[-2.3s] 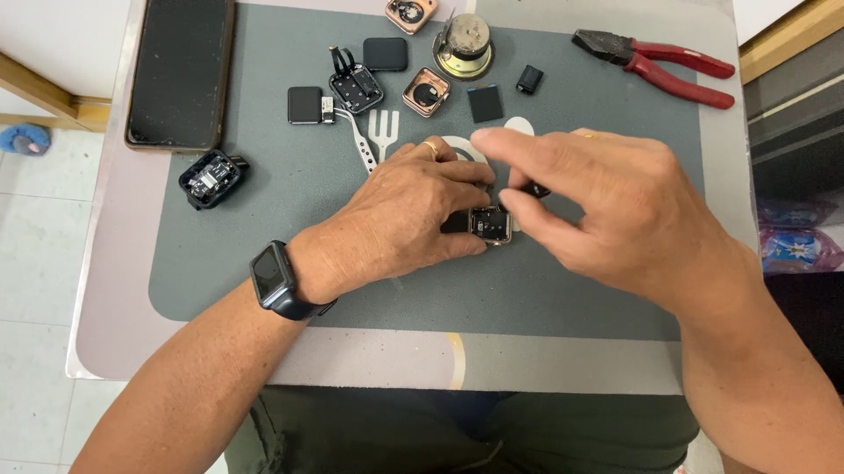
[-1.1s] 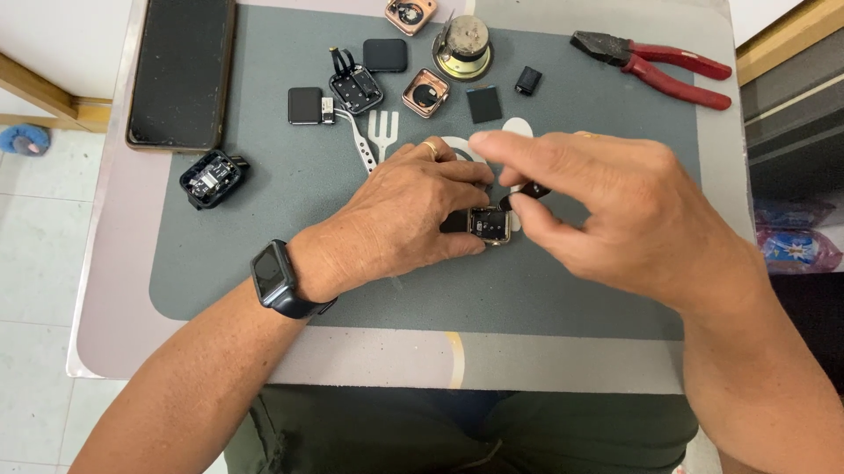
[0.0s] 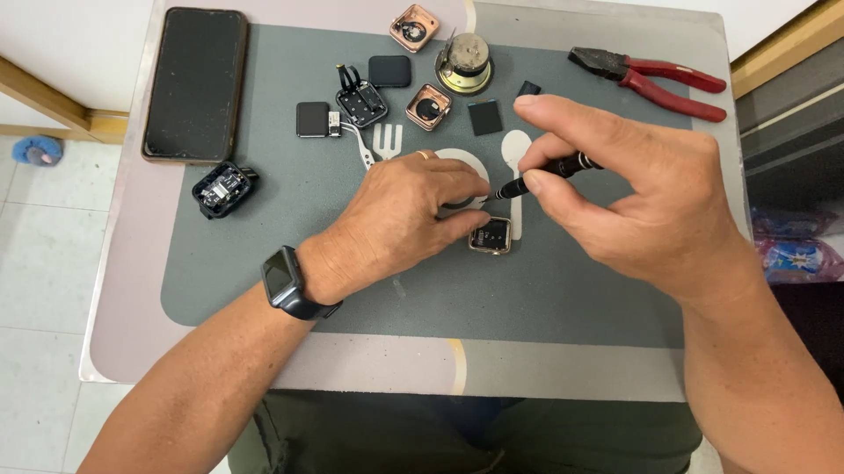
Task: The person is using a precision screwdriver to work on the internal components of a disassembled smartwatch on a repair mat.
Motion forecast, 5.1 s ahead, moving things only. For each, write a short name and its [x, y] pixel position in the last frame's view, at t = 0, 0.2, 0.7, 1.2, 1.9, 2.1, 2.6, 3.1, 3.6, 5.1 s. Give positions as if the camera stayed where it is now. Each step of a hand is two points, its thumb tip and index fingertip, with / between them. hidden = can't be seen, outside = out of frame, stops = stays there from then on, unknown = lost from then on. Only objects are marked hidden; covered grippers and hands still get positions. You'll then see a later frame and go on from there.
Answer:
black precision screwdriver: [549, 172] [549, 172] [616, 115] [601, 125] [643, 138] [639, 129] [587, 185] [570, 191] [570, 190] [543, 187]
open smartwatch case with black internals: [489, 234] [489, 234] [489, 234] [489, 234] [489, 234] [489, 234] [494, 206] stops
left hand: [485, 217]/[488, 191] [481, 204]/[478, 203] [460, 139]/[462, 137] [448, 38]/[447, 50] [463, 17]/[456, 77] [497, 259]/[493, 187] [493, 225]/[483, 192] [484, 227]/[478, 195] [488, 229]/[481, 193] [491, 226]/[482, 196]
right hand: [534, 158]/[526, 106] [533, 157]/[528, 106] [615, 93]/[651, 18] [614, 117]/[628, 57] [646, 113]/[675, 52] [634, 123]/[654, 46] [576, 148]/[575, 114] [556, 149]/[541, 130] [553, 146]/[538, 130] [527, 162]/[504, 138]

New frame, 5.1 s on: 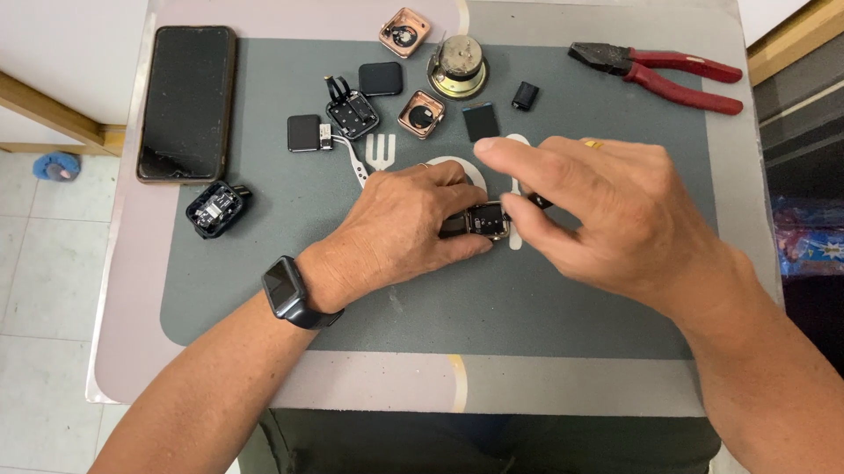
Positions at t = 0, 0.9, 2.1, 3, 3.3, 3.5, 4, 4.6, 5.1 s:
right hand: [521, 173]/[493, 151] [516, 178]/[496, 155] [525, 172]/[496, 157] [539, 196]/[490, 156] [544, 183]/[528, 178] [529, 173]/[558, 206] [543, 190]/[542, 189] [534, 178]/[531, 178] [509, 184]/[512, 129]

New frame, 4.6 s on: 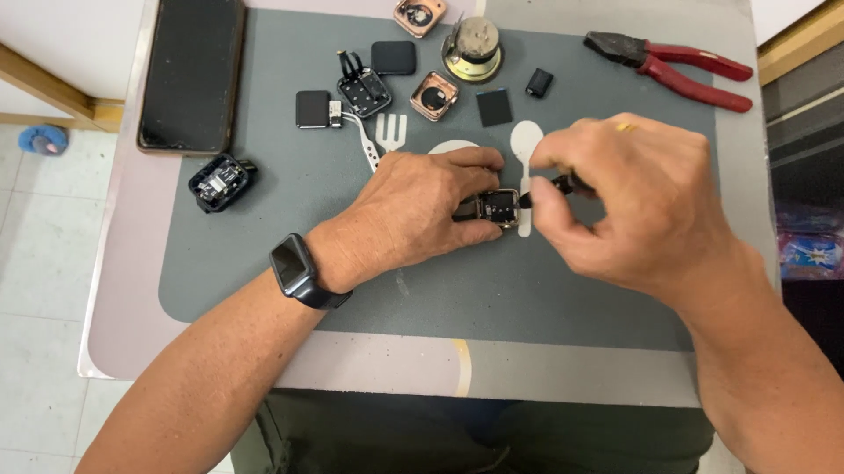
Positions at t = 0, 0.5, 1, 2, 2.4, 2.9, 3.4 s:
black precision screwdriver: [559, 186] [548, 171] [546, 176] [547, 181] [551, 178] [549, 187] [561, 191]
right hand: [551, 164]/[549, 163] [523, 170]/[533, 111] [533, 173]/[528, 113] [521, 166]/[520, 129] [526, 158]/[528, 125] [526, 161]/[520, 137] [543, 162]/[529, 176]

